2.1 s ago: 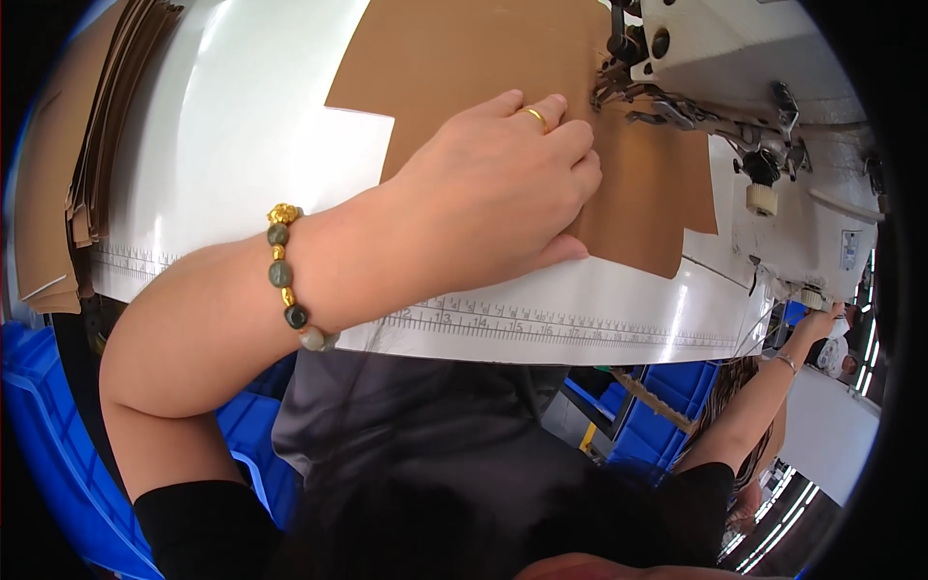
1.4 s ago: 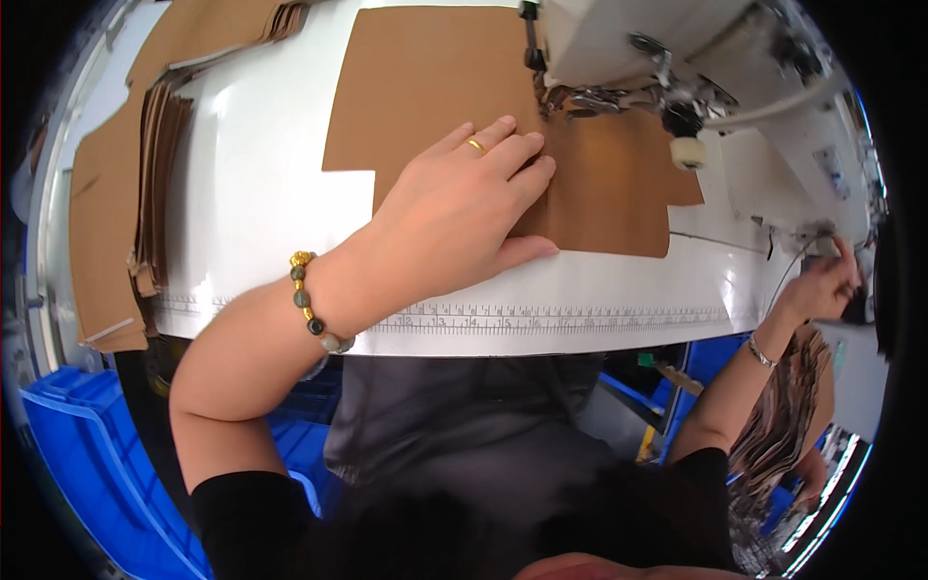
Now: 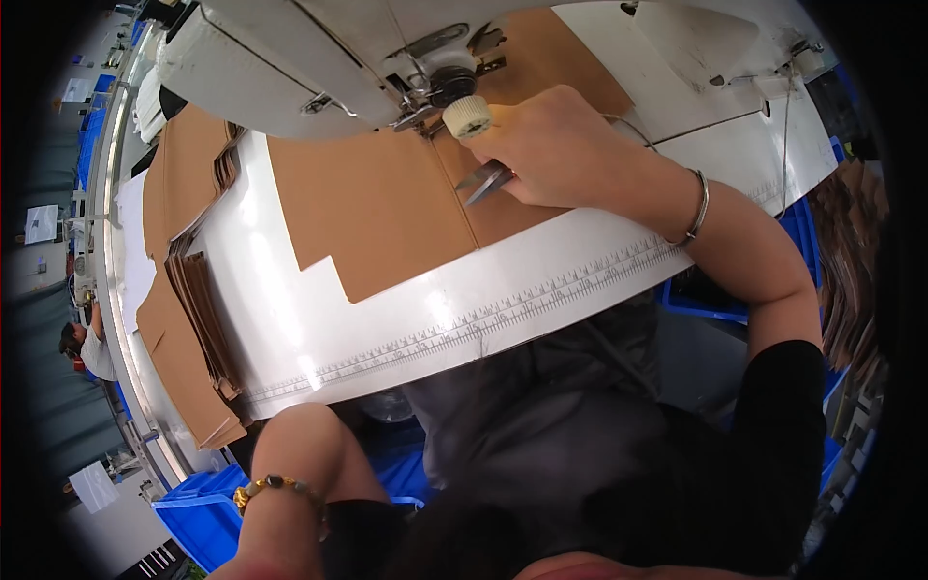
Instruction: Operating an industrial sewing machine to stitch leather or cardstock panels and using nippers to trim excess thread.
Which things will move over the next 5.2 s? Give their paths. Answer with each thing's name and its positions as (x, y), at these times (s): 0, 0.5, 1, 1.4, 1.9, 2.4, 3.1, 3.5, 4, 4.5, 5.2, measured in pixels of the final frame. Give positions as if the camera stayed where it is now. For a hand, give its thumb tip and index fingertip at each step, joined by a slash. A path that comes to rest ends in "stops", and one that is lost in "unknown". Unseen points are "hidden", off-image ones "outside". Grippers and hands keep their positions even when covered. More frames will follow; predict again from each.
red-handled thread nippers: (490, 180) (496, 176) (505, 178) (494, 180) (495, 176) (494, 171) (493, 168) (516, 159) (515, 169) (444, 233) (445, 251)
brown notched leather panel: (442, 157) (440, 157) (443, 148) (443, 148) (439, 150) (439, 142) (436, 133) (433, 130) (406, 210) (405, 288) (408, 291)
right hand: (494, 165)/(495, 153) (504, 166)/(488, 151) (505, 150)/(490, 141) (497, 153)/(486, 145) (496, 151)/(489, 146) (495, 144)/(486, 140) (494, 141)/(488, 136) (502, 158)/(469, 152) (517, 171)/(497, 152) (466, 258)/(443, 222) (454, 264)/(455, 238)

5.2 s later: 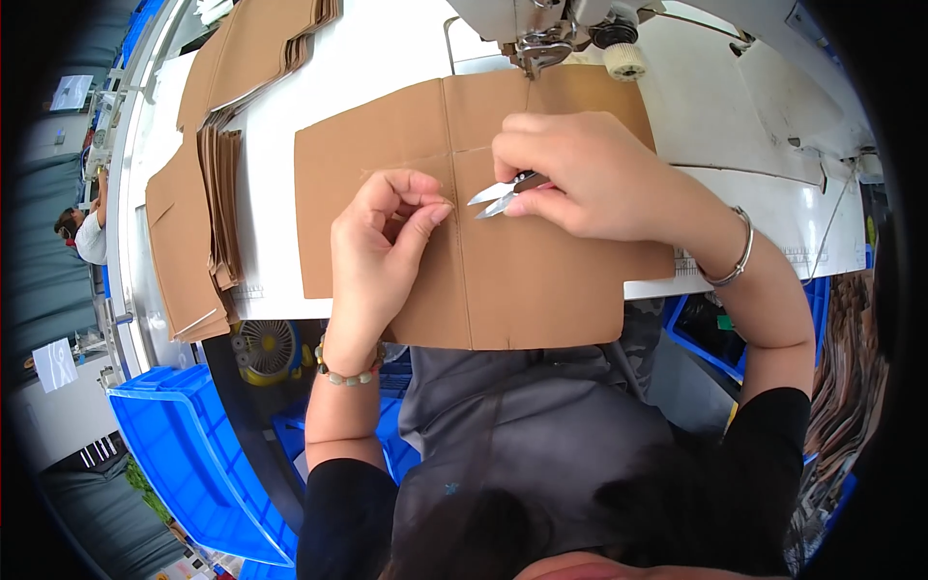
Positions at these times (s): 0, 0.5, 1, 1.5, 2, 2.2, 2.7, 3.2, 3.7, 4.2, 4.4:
red-handled thread nippers: (513, 190) (488, 212) (500, 190) (524, 157) (523, 156) (522, 158) (521, 148) (515, 147) (525, 196) (522, 218) (522, 218)
brown notched leather panel: (460, 215) (460, 215) (460, 215) (460, 215) (460, 215) (473, 212) (252, 197) (177, 255) (185, 238) stops
left hand: (438, 205)/(430, 189) (442, 205)/(432, 190) (384, 248)/(364, 236) (310, 324)/(302, 328) (302, 325)/(324, 335) (330, 316)/(370, 312) (141, 242)/(140, 231) (140, 304)/(141, 301) (127, 228)/(111, 233) (307, 18)/(299, 27) (310, 19)/(305, 29)
right hand: (518, 206)/(528, 181) (499, 217)/(506, 199) (508, 196)/(516, 181) (522, 168)/(532, 149) (524, 164)/(532, 149) (523, 171)/(536, 151) (516, 165)/(529, 146) (511, 164)/(521, 144) (510, 206)/(517, 177) (512, 213)/(519, 191) (509, 212)/(496, 176)

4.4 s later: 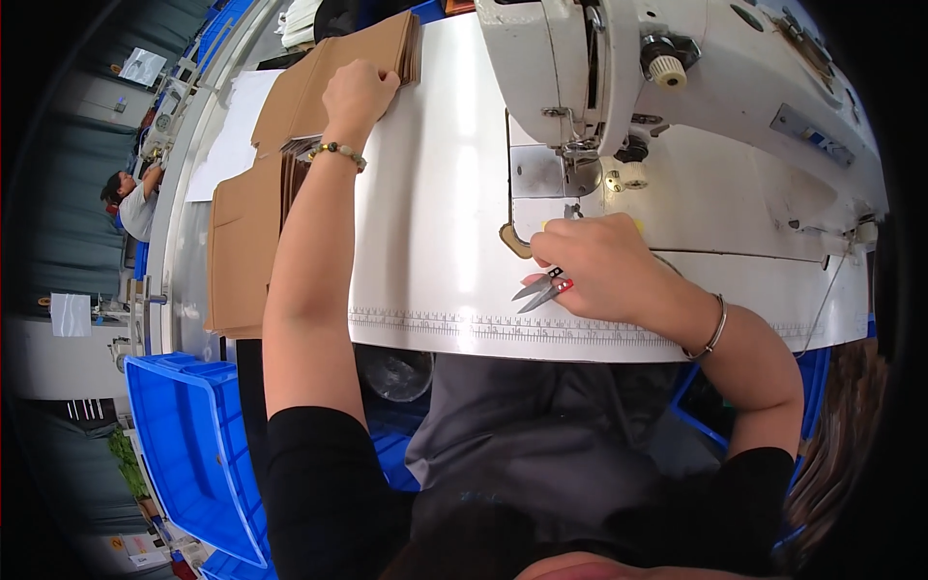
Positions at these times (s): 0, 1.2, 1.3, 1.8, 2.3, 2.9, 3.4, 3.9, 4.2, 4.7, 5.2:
red-handled thread nippers: (547, 287) (562, 282) (601, 277) (715, 241) hidden hidden hidden hidden hidden (609, 205) (610, 225)
brown notched leather panel: (319, 84) (457, 175) (471, 190) (560, 195) (541, 187) (526, 188) (520, 190) (527, 188) (533, 187) (577, 186) (573, 181)
left hand: (386, 75)/(380, 82) (528, 288)/(522, 251) (526, 317)/(525, 247) (560, 293)/(560, 211) (581, 274)/(573, 199) (587, 265)/(576, 199) (585, 266)/(577, 203) (581, 265)/(576, 204) (577, 269)/(572, 204) (578, 273)/(575, 201) (566, 273)/(567, 201)
right hand: (536, 281)/(530, 249) (590, 261)/(576, 238) (619, 258)/(602, 237) (732, 233)/(701, 206) unknown

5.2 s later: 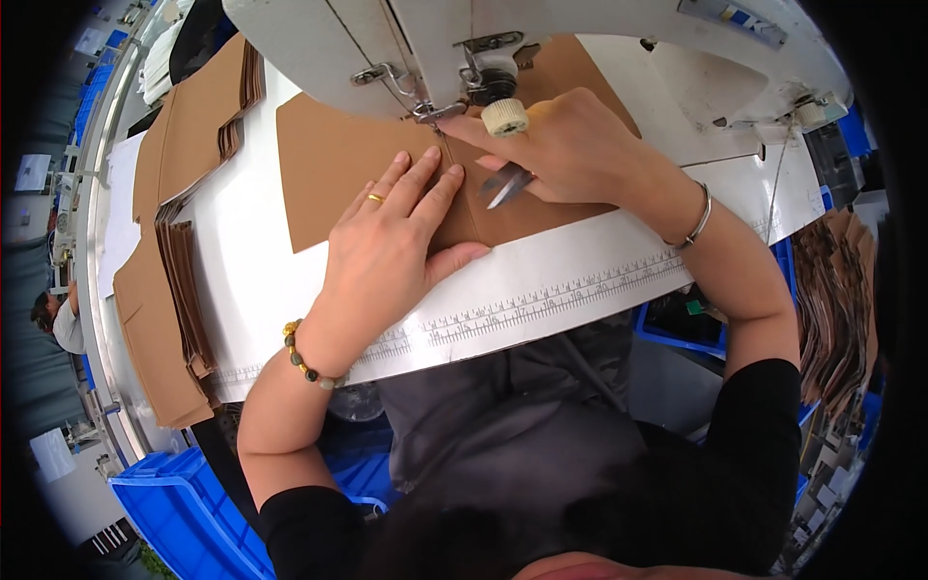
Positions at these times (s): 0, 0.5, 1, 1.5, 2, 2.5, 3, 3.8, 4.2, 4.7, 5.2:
red-handled thread nippers: (510, 181) (512, 175) (513, 175) (513, 174) (512, 174) (512, 173) (511, 180) (509, 192) (446, 204) (419, 241) (404, 259)
brown notched leather panel: (447, 148) (451, 149) (449, 150) (452, 146) (452, 141) (448, 136) (442, 131) (377, 275) stops
left hand: (476, 249)/(453, 170) (483, 248)/(456, 169) (485, 249)/(458, 169) (475, 237)/(457, 165) (474, 231)/(457, 157) (469, 223)/(452, 154) (472, 216)/(454, 151) (404, 374)/(377, 313) (386, 261)/(367, 262) (359, 265)/(359, 250) (363, 273)/(358, 271)
right hand: (503, 162)/(495, 145) (494, 179)/(475, 139) (505, 180)/(485, 134) (499, 178)/(484, 133) (506, 178)/(502, 140) (500, 183)/(506, 139) (499, 152)/(495, 143) (500, 214)/(513, 180) (449, 219)/(451, 192) (424, 252)/(427, 230) (418, 267)/(415, 248)

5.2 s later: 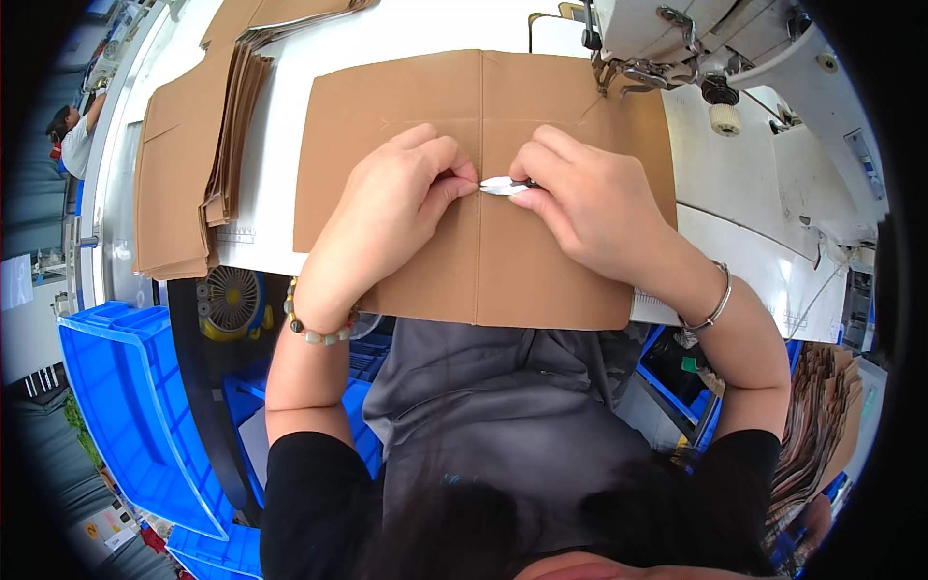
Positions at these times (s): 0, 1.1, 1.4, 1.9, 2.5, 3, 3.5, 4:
red-handled thread nippers: (515, 184) (547, 156) (547, 154) (550, 153) (548, 145) (545, 152) (544, 194) (522, 195)
brown notched leather panel: (480, 188) (480, 188) (480, 188) (493, 188) (142, 119) (183, 163) (175, 165) (175, 165)
left hand: (460, 180)/(457, 175) (285, 295)/(287, 301) (277, 299)/(275, 301) (360, 275)/(389, 283) (46, 211)/(54, 187) (123, 232)/(119, 238) outside outside
right hand: (523, 198)/(532, 179) (546, 171)/(551, 151) (546, 164)/(556, 147) (547, 158)/(556, 149) (544, 157)/(549, 140) (536, 167)/(542, 143) (544, 196)/(541, 174) (530, 198)/(536, 176)

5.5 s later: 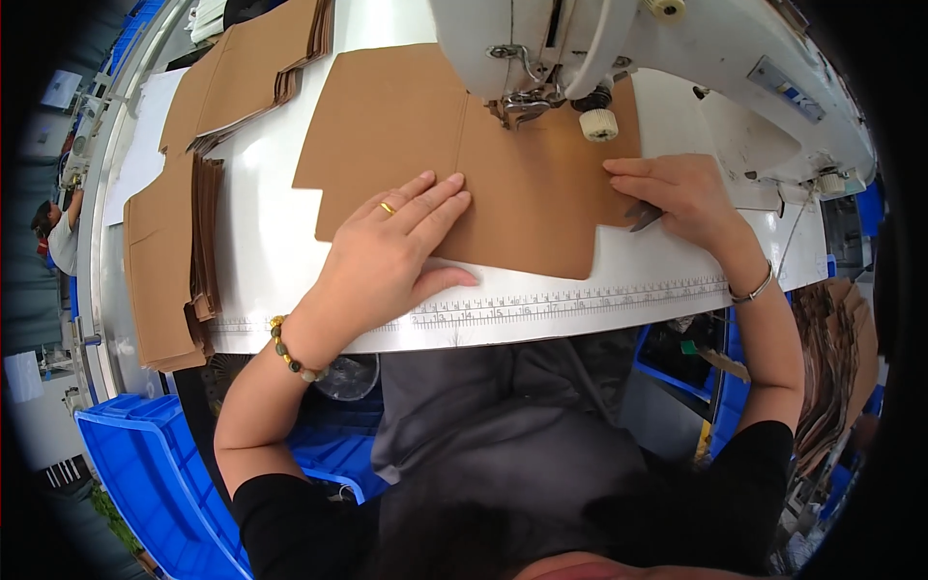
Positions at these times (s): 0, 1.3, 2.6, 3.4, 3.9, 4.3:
red-handled thread nippers: (647, 213) hidden hidden (531, 162) (551, 157) (558, 186)
brown notched leather panel: (461, 157) (489, 142) (506, 140) (521, 146) (528, 148) (517, 148)
left hand: (465, 279)/(459, 195) (531, 250)/(510, 174) (548, 247)/(531, 168) (517, 258)/(500, 173) stops

